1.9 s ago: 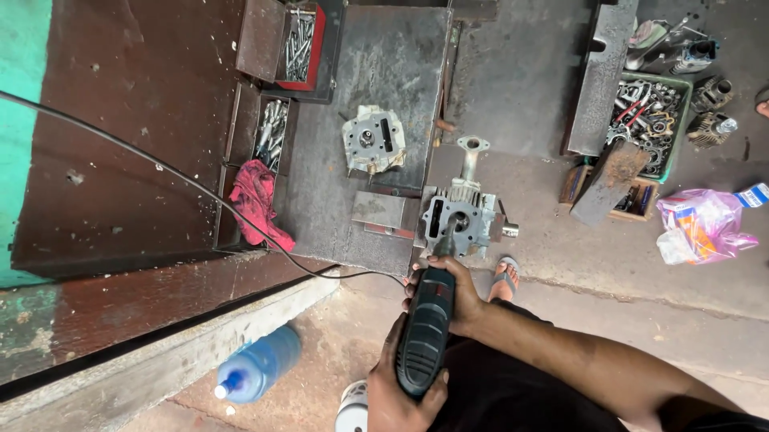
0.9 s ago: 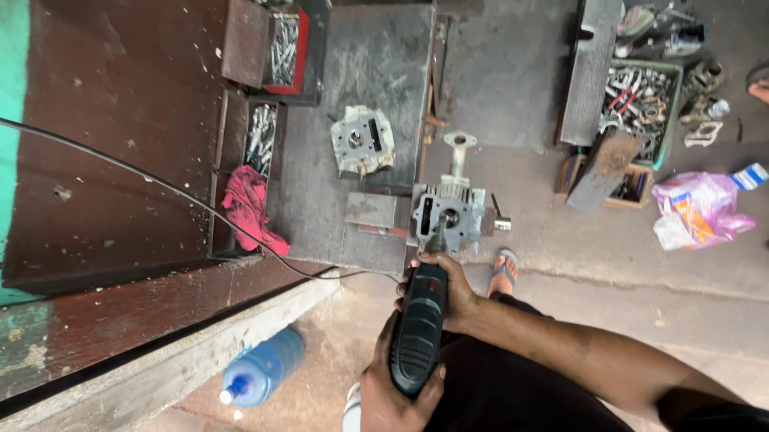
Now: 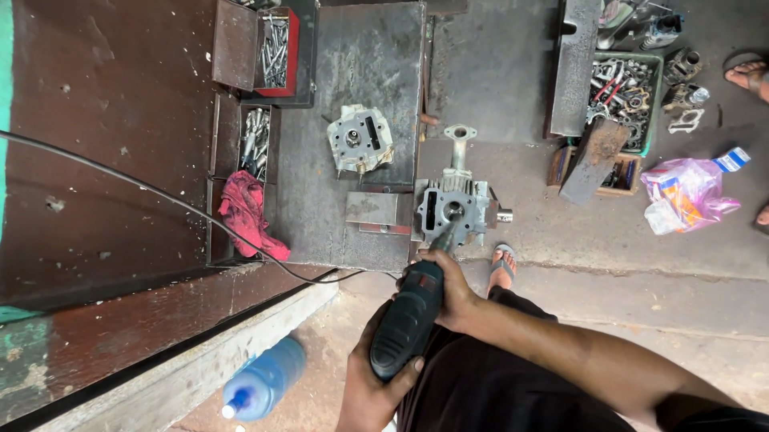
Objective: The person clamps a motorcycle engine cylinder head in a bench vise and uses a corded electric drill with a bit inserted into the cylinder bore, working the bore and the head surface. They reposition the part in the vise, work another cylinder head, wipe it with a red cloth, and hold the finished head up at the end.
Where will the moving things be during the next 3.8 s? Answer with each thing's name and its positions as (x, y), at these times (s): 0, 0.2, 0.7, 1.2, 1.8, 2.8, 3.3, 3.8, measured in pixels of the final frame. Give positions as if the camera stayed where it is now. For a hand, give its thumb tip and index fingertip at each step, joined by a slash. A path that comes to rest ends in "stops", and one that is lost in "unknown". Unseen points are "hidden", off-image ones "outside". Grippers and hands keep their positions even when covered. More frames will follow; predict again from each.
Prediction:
dark teal corded electric drill: (410, 312) (411, 310) (412, 307) (430, 317) (435, 319) (469, 222) (393, 278) (463, 310)
left hand: (417, 360)/(393, 305) (419, 361)/(395, 308) (424, 358)/(396, 305) (449, 365)/(401, 305) (456, 363)/(410, 304) (481, 257)/(460, 226) (397, 317)/(385, 298) (477, 361)/(435, 292)
right hand: (422, 250)/(409, 270) (423, 249)/(412, 269) (423, 247)/(409, 268) (431, 250)/(414, 275) (434, 252)/(419, 271) (463, 225)/(425, 239) (431, 217)/(391, 261) (469, 239)/(434, 284)

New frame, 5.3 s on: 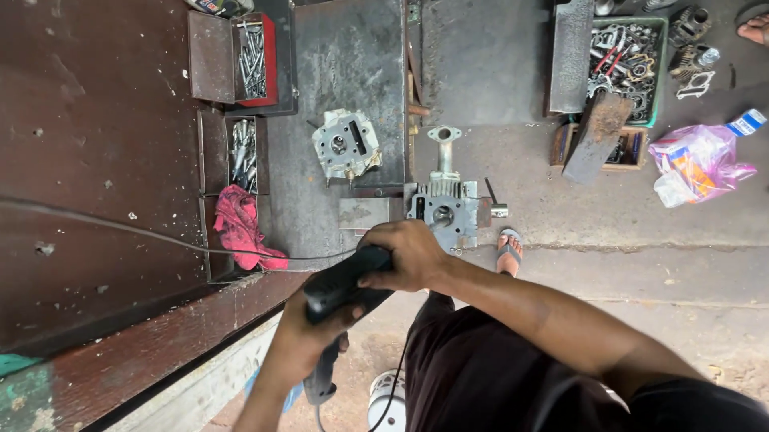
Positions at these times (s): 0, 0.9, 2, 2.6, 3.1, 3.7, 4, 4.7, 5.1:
dark teal corded electric drill: (348, 283) (443, 258) (454, 232) (368, 319) (363, 301) (367, 299) (379, 318) (433, 331) (438, 329)
left hand: (358, 312)/(353, 289) (450, 304)/(450, 247) (482, 287)/(475, 239) (384, 359)/(361, 316) (373, 339)/(360, 291) (378, 340)/(361, 286) (398, 355)/(366, 306) (457, 363)/(404, 324) (470, 357)/(409, 320)
right hand: (362, 282)/(366, 257) (441, 254)/(418, 222) (471, 239)/(437, 206) (375, 345)/(377, 294) (364, 321)/(374, 276) (369, 319)/(378, 271) (388, 344)/(377, 286) (453, 358)/(410, 304) (453, 349)/(409, 303)

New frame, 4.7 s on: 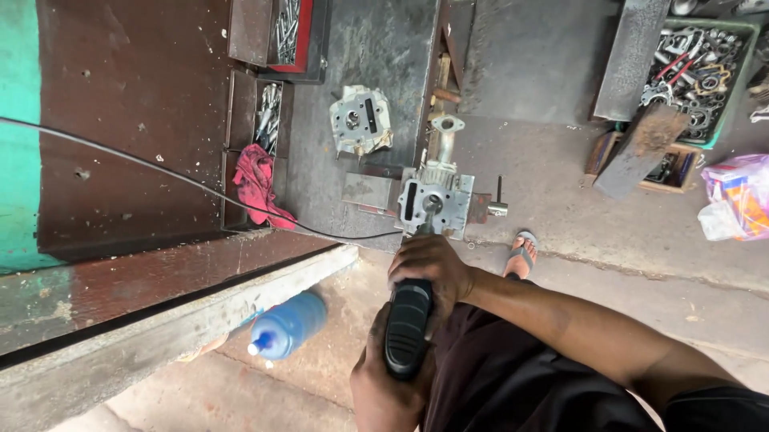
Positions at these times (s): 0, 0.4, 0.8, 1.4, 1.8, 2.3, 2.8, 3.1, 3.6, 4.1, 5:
dark teal corded electric drill: (410, 314) (414, 313) (382, 292) (417, 206) (484, 201) (404, 337) (468, 283) (360, 277) (476, 343) (460, 316) (474, 294)
left hand: (425, 347)/(383, 303) (440, 344)/(388, 300) (398, 320)/(359, 285) (443, 223)/(417, 217) (423, 289)/(405, 245) (424, 368)/(389, 333) (484, 308)/(436, 276) (391, 298)/(355, 283) (507, 351)/(460, 342) (481, 333)/(447, 324) (504, 320)/(456, 306)
right hand: (424, 342)/(395, 287) (426, 334)/(395, 285) (394, 299)/(380, 261) (466, 189)/(449, 185) (500, 191)/(457, 180) (416, 352)/(395, 304) (446, 271)/(430, 258) (375, 266)/(369, 245) (484, 353)/(454, 313) (432, 305)/(440, 280) (449, 267)/(455, 254)

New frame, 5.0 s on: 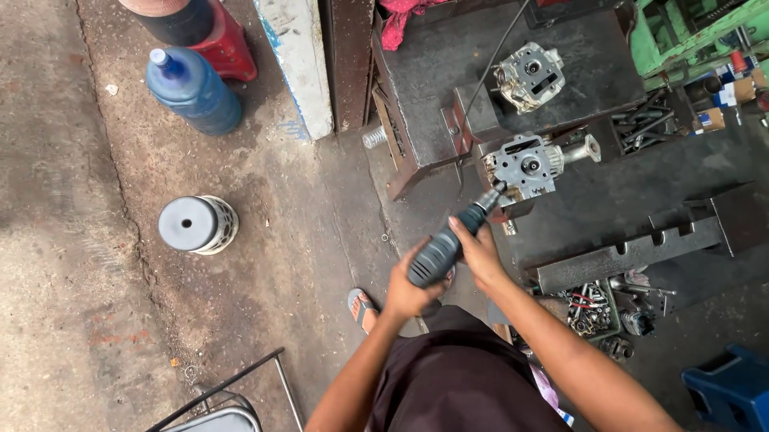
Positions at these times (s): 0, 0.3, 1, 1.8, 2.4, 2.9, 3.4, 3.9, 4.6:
dark teal corded electric drill: (442, 250) (439, 230) (475, 262) (440, 230) (456, 233) (459, 239) (440, 227) (450, 249) (489, 253)
left hand: (444, 284)/(429, 238) (442, 264)/(426, 217) (458, 291)/(486, 262) (447, 259)/(442, 248) (464, 263)/(439, 230) (447, 281)/(453, 235) (437, 261)/(426, 221) (457, 285)/(438, 239) (471, 290)/(489, 250)
right hand: (455, 218)/(458, 220) (455, 197)/(450, 204) (479, 220)/(483, 216) (470, 184)/(465, 190) (487, 183)/(482, 189) (489, 185)/(487, 193) (472, 178)/(472, 191) (472, 199)/(471, 202) (503, 204)/(487, 201)

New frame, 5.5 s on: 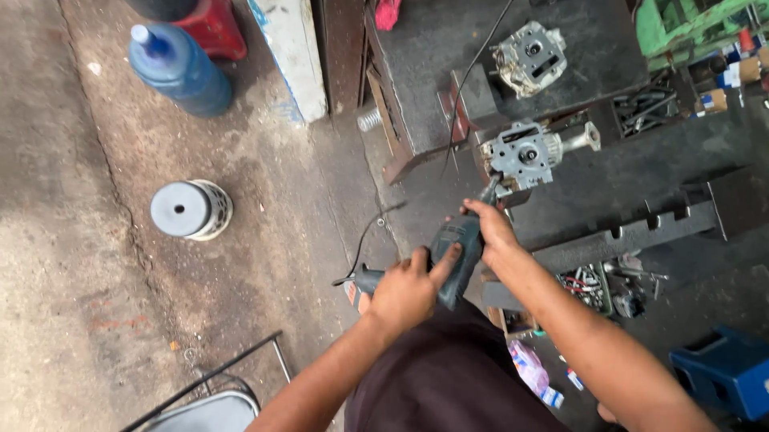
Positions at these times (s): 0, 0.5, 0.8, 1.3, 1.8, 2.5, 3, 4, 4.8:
dark teal corded electric drill: (454, 256) (453, 267) (429, 254) (424, 251) (424, 252) (444, 221) (431, 205) (553, 182) (531, 166)
left hand: (429, 294)/(455, 249) (429, 290)/(455, 268) (411, 278)/(434, 257) (397, 273)/(428, 247) (403, 289)/(424, 242) (458, 259)/(438, 201) (421, 229)/(407, 213) (613, 207)/(595, 185) (510, 205)/(507, 149)
right hand: (466, 207)/(465, 214) (462, 208)/(459, 203) (449, 209)/(449, 200) (445, 201)/(441, 196) (441, 196)/(444, 194) (475, 171)/(459, 179) (453, 175)/(434, 184) (468, 189)/(461, 187) (497, 191)/(440, 180)

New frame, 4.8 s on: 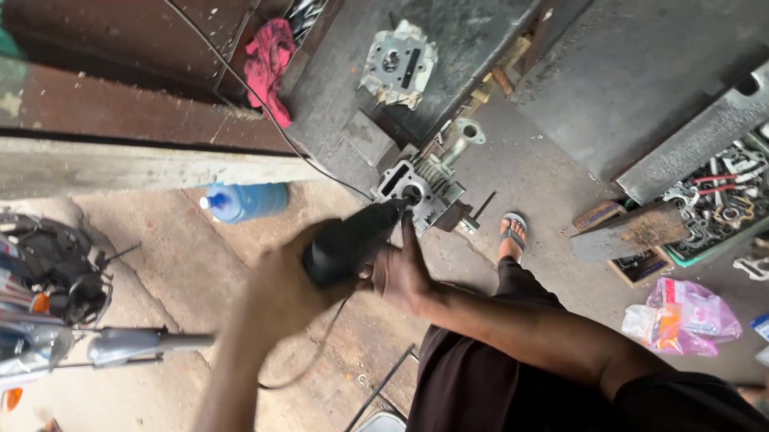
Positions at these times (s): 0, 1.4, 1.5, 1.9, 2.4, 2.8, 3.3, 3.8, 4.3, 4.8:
dark teal corded electric drill: (351, 242) (360, 303) (339, 297) (251, 267) (249, 203) (321, 124) (345, 83) stops
cylinder head with intake pipe: (413, 192) (413, 192) (413, 192) (413, 192) (413, 192) (413, 192) (413, 192) (435, 182) (430, 179) (432, 166)
metal vise handle: (483, 206) (483, 206) (483, 206) (483, 206) (483, 206) (483, 206) (483, 206) (492, 211) (466, 228) (422, 246)
left hand: (354, 288)/(340, 226) (389, 357)/(353, 308) (366, 345)/(336, 298) (270, 307)/(259, 263) (253, 211)/(269, 209) (309, 141)/(324, 142) (400, 210)/(379, 166) (440, 217)/(403, 159) (434, 217)/(392, 158) (430, 199)/(402, 133)
right hand: (405, 218)/(349, 249) (378, 223)/(376, 237) (361, 215)/(361, 229) (287, 195)/(292, 203) (288, 200)/(298, 197) (478, 277)/(479, 275) (524, 265)/(516, 261) (511, 187)/(487, 205) (428, 257)/(439, 257) (437, 191)/(452, 153)

